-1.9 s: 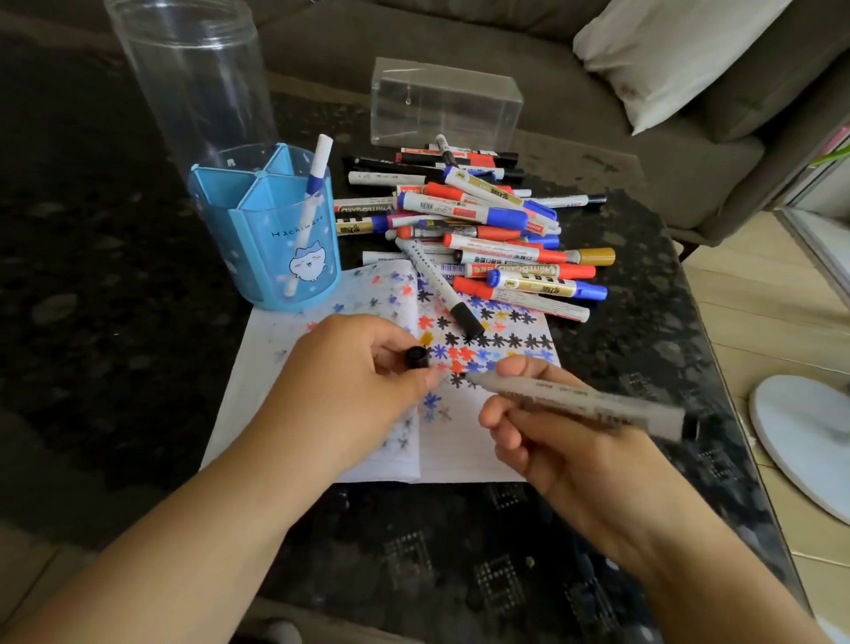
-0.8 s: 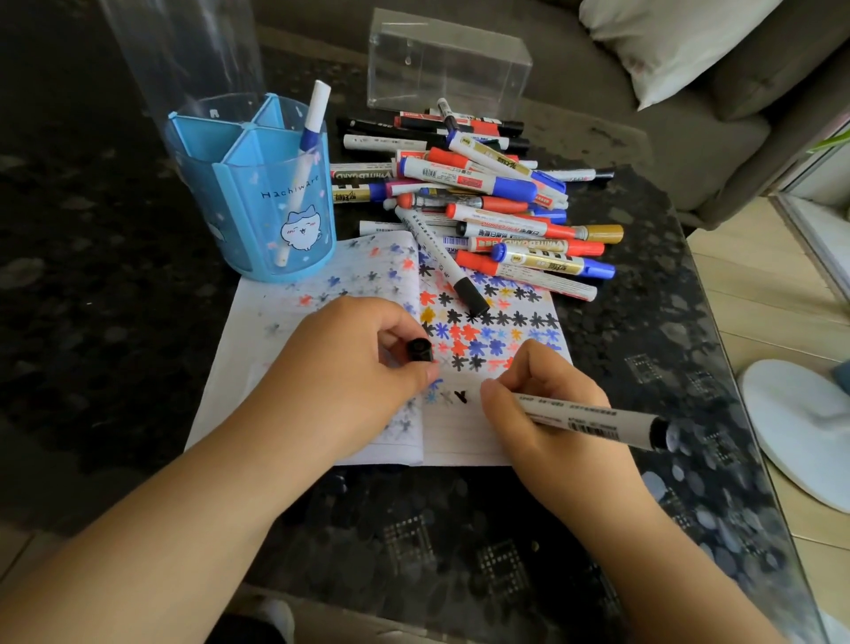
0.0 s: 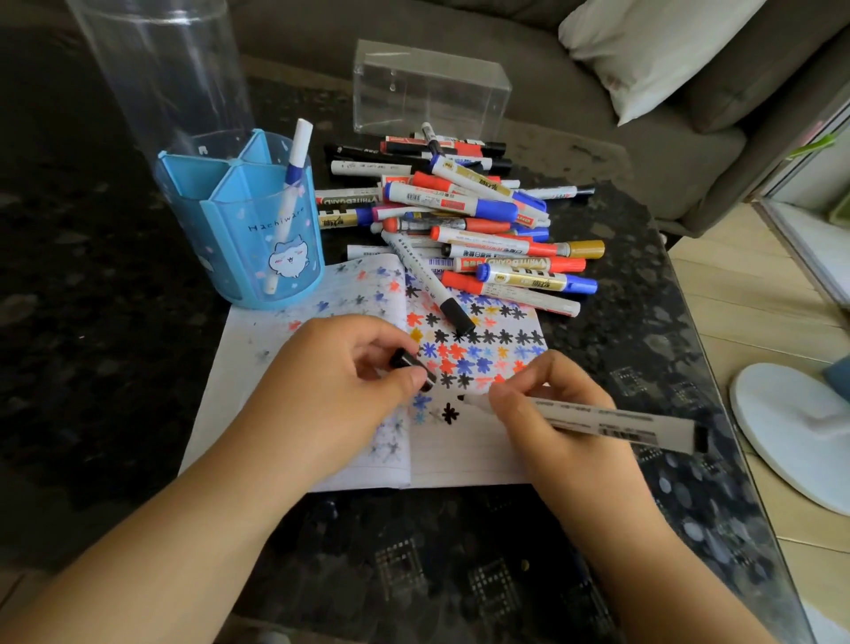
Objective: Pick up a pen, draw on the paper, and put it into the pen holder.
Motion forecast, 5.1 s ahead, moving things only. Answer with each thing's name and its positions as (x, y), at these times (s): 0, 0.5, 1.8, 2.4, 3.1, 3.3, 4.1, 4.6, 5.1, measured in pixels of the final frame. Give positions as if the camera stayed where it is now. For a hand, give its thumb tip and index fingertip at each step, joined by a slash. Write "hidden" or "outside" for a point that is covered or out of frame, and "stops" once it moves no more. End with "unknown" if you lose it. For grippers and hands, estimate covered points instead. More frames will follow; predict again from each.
white marker with black ends and barcode label: (587, 420) (614, 385) hidden (250, 212) (256, 34) (271, 107) (276, 202) stops
black marker cap: (413, 368) (461, 366) hidden (97, 88) outside outside (283, 132) stops
white marker with black ends and black lettering: (429, 281) (429, 281) (429, 281) (429, 281) (429, 281) (429, 281) (424, 272) (539, 337) (508, 428)
black marker cap: (457, 316) (457, 316) (457, 316) (457, 316) (457, 316) (457, 316) (457, 309) (575, 236) (479, 325)
left hand: (428, 371)/(433, 351) (459, 373)/(473, 359) unknown
right hand: (481, 382)/(514, 412) (558, 353)/(580, 387) unknown

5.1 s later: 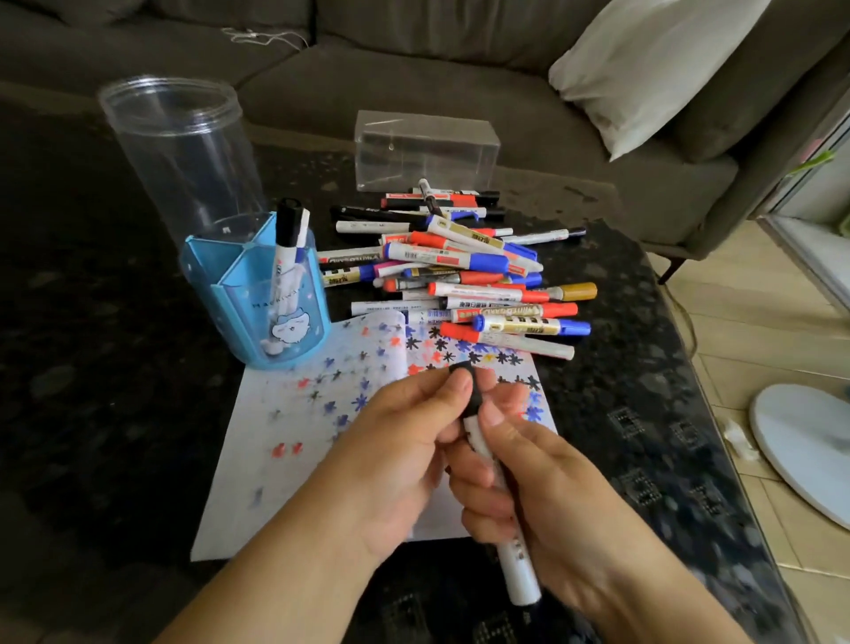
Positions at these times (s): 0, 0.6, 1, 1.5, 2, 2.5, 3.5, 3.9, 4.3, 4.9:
white marker with black ends and black lettering: (495, 489) (549, 513) (570, 469) (547, 474) (549, 480) (595, 435) hidden hidden hidden hidden
black marker cap: (466, 389) (412, 403) (414, 431) (421, 440) (422, 438) (454, 407) (70, 642) hidden hidden hidden
left hand: (475, 377)/(503, 391) (437, 405)/(441, 403) (436, 439)/(441, 423) (443, 447)/(447, 424) (440, 444)/(442, 423) (443, 412)/(460, 396) (5, 577)/outside unknown
right hand: (466, 391)/(440, 439) (517, 442)/(494, 427) (518, 423)/(484, 449) (469, 453)/(498, 478) (468, 458)/(496, 484) (560, 403)/(557, 435) outside/(164, 594) unknown

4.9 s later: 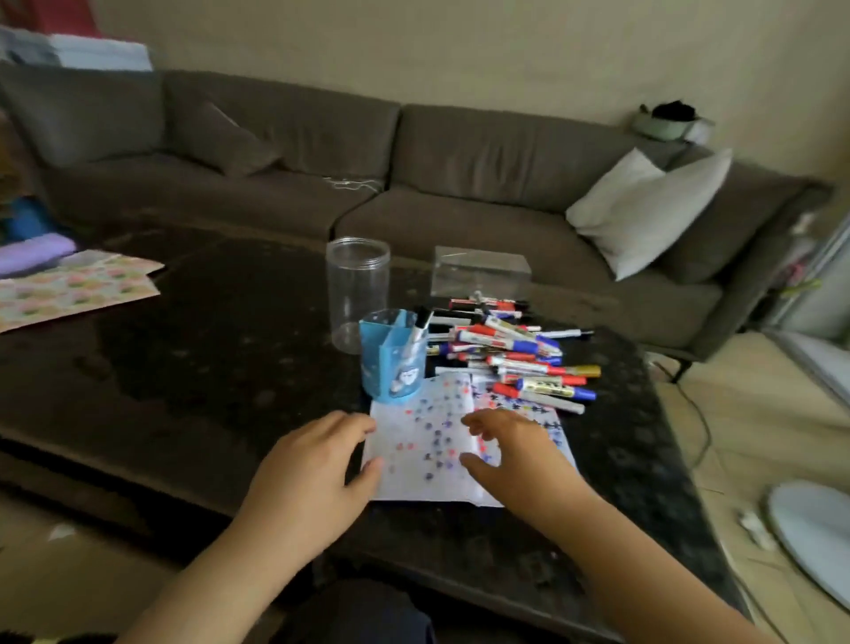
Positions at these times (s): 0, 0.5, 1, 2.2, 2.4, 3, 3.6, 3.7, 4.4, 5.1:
blue marker with gold label: (555, 389) (550, 390) (556, 389) (550, 430) (542, 431) (533, 428) (551, 435) (554, 436) (578, 446) (583, 465)
blue marker cap: (584, 394) (587, 396) (591, 398) (532, 405) (523, 408) (516, 406) (513, 391) (489, 387) (479, 417) (483, 438)
left hand: (392, 449)/(390, 408) (522, 401)/(520, 380) (528, 393)/(528, 376) (540, 401)/(565, 411) (534, 400)/(549, 412) (519, 396)/(543, 417) (522, 382)/(535, 395) (504, 380)/(516, 395) (486, 414)/(490, 405) (496, 448)/(498, 431)
right hand: (455, 450)/(453, 410) (564, 392)/(559, 371) (560, 388)/(565, 378) (536, 417)/(524, 428) (532, 412)/(526, 404) (521, 410)/(519, 412) (529, 418)/(534, 395) (534, 446)/(530, 415) (560, 431)/(545, 412) (536, 442)/(545, 464)

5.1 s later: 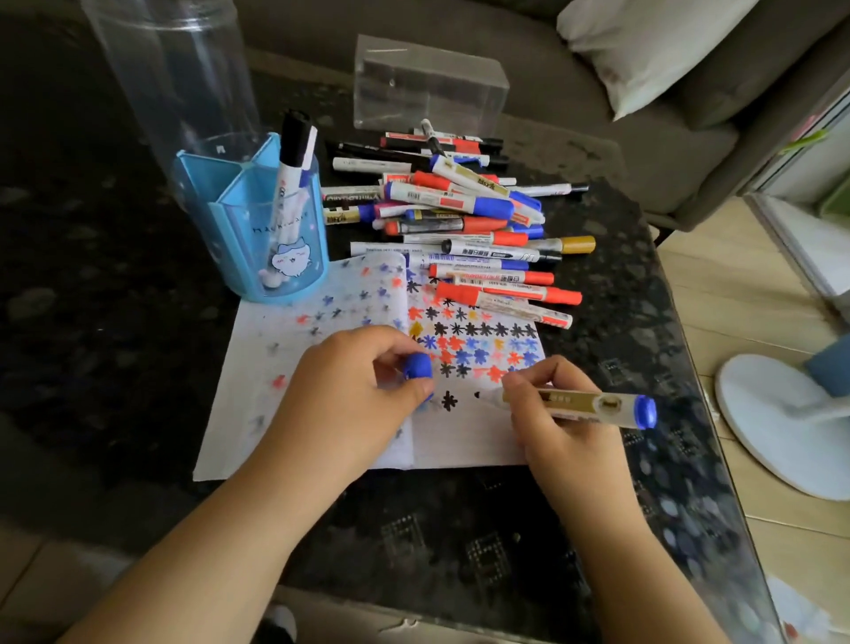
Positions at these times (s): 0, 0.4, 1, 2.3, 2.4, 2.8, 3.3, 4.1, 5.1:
blue marker with gold label: (574, 405) (554, 409) (557, 411) (580, 395) (586, 398) (558, 413) (350, 347) (222, 45) (272, 204)
blue marker cap: (417, 367) (421, 376) (425, 377) (462, 364) (476, 385) (464, 401) (284, 323) outside (256, 167)
left hand: (437, 382)/(440, 361) (440, 391)/(446, 371) (446, 390)/(448, 367) (455, 363)/(458, 344) (472, 390)/(482, 375) (464, 397)/(481, 398) (309, 319)/(306, 313) (202, 240)/(185, 154) (439, 299)/(443, 267)
right hand: (503, 371)/(515, 405) (484, 380)/(509, 409) (484, 385)/(511, 416) (540, 369)/(543, 398) (544, 369)/(559, 405) (517, 370)/(533, 412) (318, 375)/(307, 303) (235, 3)/(254, 33) (511, 302)/(517, 276)

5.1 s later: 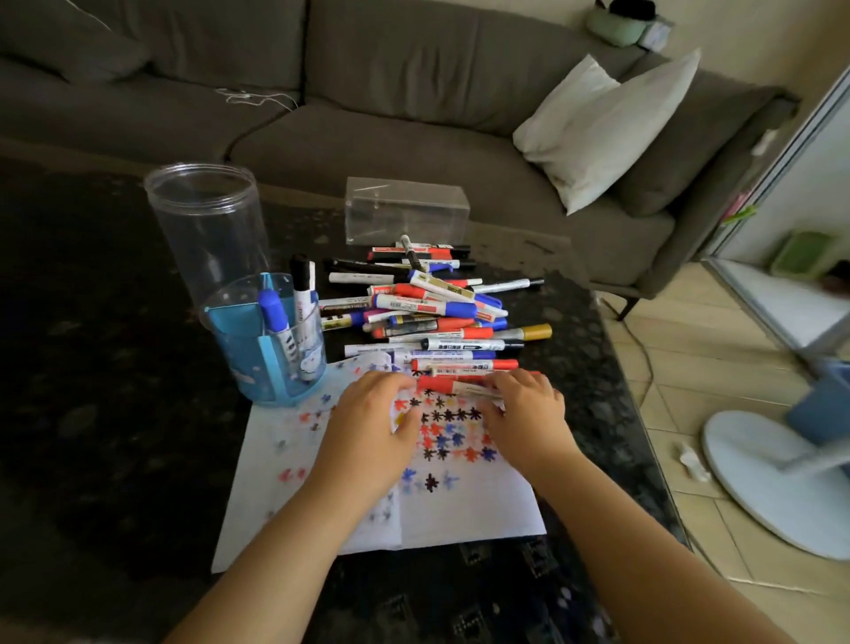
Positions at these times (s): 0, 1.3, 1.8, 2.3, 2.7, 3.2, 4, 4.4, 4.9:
red whiteboard marker: (471, 389) (447, 431) (467, 468) (508, 474) (521, 469) (534, 483) (531, 482) (541, 478) (542, 459)
red marker cap: (434, 384) (429, 409) (408, 399) (402, 414) (417, 435) (426, 447) (424, 446) (424, 445) (434, 418)
left hand: (416, 396)/(419, 369) (432, 406)/(449, 411) (412, 377)/(421, 380) (419, 422)/(419, 410) (437, 448)/(436, 431) (443, 460)/(441, 444) (441, 460)/(439, 445) (439, 458)/(440, 446) (422, 416)/(430, 402)
right hand: (480, 390)/(484, 366) (430, 425)/(418, 424) (442, 452)/(454, 494) (499, 445)/(479, 427) (505, 418)/(490, 445) (474, 461)/(497, 484) (475, 462)/(499, 486) (485, 463)/(504, 485) (511, 429)/(505, 453)

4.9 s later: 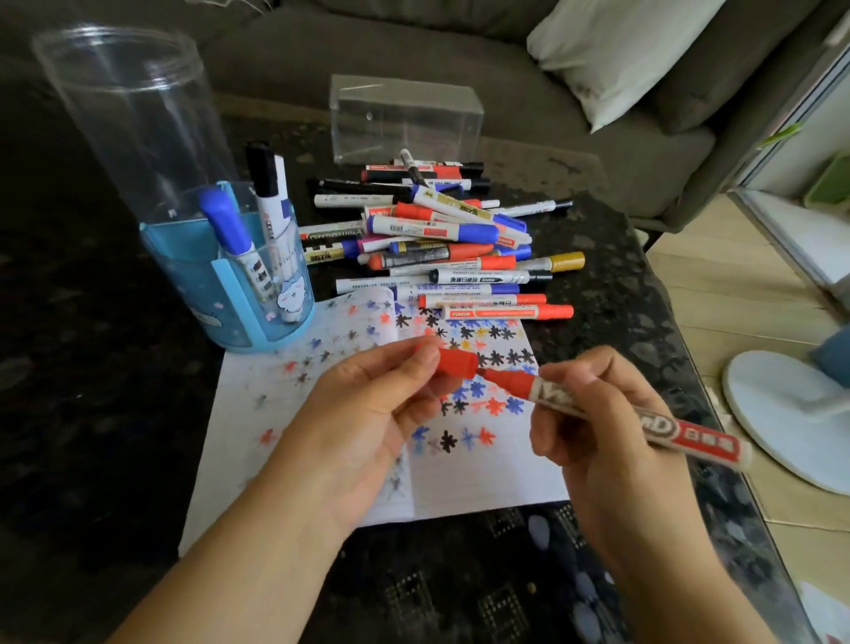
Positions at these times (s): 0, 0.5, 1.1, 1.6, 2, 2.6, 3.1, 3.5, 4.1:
red whiteboard marker: (614, 416) (598, 414) (372, 363) (147, 79) (236, 213) (225, 252) stops
red marker cap: (454, 363) (488, 414) (314, 351) (248, 8) (258, 152) (205, 205) stops
blue marker with gold and red label: (432, 230) (432, 230) (432, 230) (432, 230) (432, 230) (432, 230) (423, 231) (515, 298) (472, 463)
blue marker cap: (478, 234) (478, 234) (478, 234) (478, 234) (478, 234) (478, 234) (468, 242) (550, 254) (444, 373)
left hand: (439, 360)/(448, 343) (493, 421)/(508, 423) (341, 350)/(344, 345) (130, 282)/(110, 179) (164, 300)/(157, 213) (393, 335)/(399, 304) (407, 323)/(409, 294) (421, 315)/(428, 290) (451, 349)/(506, 362)
right hand: (560, 375)/(557, 408) (545, 381)/(585, 425) (373, 394)/(361, 330) (190, 74)/(195, 92) (226, 181)/(254, 193) (479, 317)/(483, 286) (462, 237)/(461, 210) (506, 281)/(504, 276) (445, 384)/(433, 442)

